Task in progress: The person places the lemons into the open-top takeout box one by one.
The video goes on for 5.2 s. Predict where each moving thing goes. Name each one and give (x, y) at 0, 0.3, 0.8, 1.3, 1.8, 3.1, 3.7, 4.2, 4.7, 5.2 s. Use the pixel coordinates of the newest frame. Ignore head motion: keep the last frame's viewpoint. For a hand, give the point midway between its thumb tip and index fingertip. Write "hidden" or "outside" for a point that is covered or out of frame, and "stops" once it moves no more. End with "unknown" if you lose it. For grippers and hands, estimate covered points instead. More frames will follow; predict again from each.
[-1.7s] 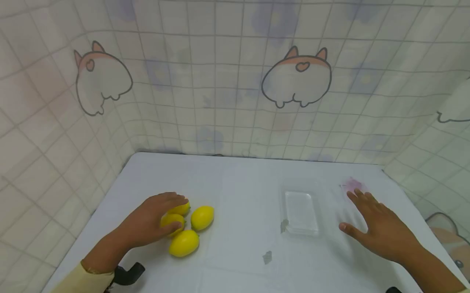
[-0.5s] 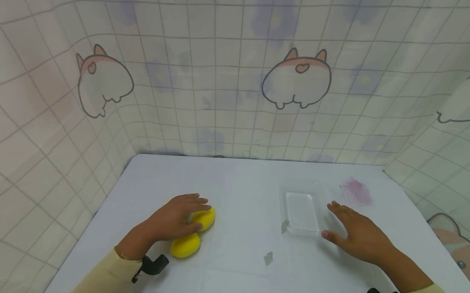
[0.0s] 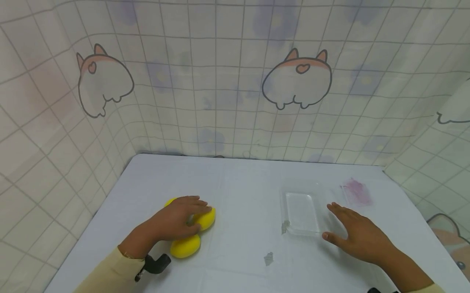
yellow lemon: (205, 218) (206, 218) (208, 219) (210, 219) (216, 216) (247, 211) (261, 209) (272, 211) (282, 211) (290, 212)
left hand: (206, 214) (206, 214) (211, 216) (214, 216) (221, 213) (250, 208) (263, 207) (274, 209) (283, 208) (291, 209)

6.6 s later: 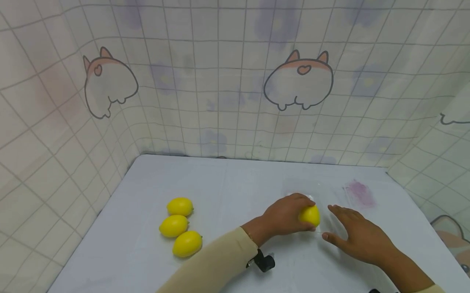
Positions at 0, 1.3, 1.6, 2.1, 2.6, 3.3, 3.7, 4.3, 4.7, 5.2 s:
left hand: (311, 213) (314, 213) (313, 211) (302, 207) (281, 209) (249, 212) (236, 215) (219, 223) (206, 229) (199, 236)

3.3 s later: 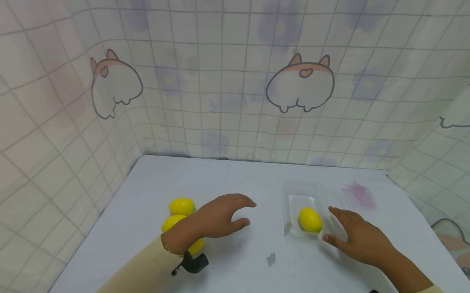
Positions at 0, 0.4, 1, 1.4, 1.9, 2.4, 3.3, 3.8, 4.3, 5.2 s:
yellow lemon: (197, 245) (197, 245) (197, 245) (197, 245) (192, 242) (201, 238) (203, 242) (207, 242) (212, 240) (223, 234)
left hand: (251, 212) (239, 214) (221, 222) (209, 229) (201, 235) (210, 232) (206, 241) (211, 242) (216, 242) (225, 233)

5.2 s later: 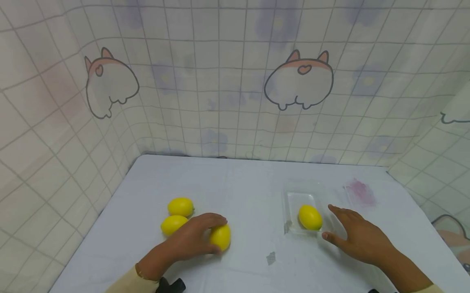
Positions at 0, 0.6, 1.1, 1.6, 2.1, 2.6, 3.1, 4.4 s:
yellow lemon: (220, 236) (239, 227) (250, 220) (257, 216) (267, 212) (276, 210) (285, 209) (299, 214)
left hand: (224, 233) (241, 223) (251, 216) (258, 213) (268, 209) (277, 207) (285, 206) (299, 211)

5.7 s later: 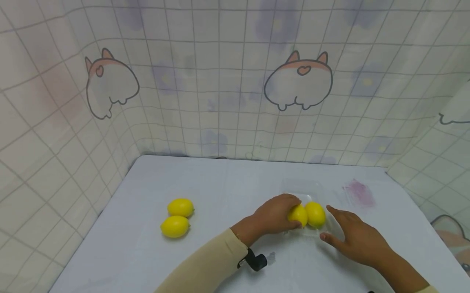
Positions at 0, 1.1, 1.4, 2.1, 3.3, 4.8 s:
left hand: (298, 212) (273, 207) (262, 209) (227, 210) (183, 216) (187, 227)

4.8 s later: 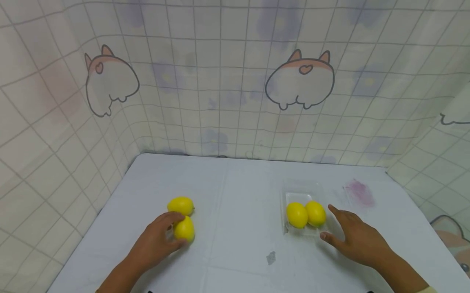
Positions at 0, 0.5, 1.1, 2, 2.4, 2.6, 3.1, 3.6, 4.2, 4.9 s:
yellow lemon: (184, 230) (190, 232) (205, 224) (232, 212) (241, 207) (243, 204) (254, 198) (264, 195) (273, 193) (285, 190)
left hand: (188, 226) (194, 228) (207, 222) (233, 209) (241, 203) (244, 201) (254, 196) (264, 192) (274, 190) (285, 187)

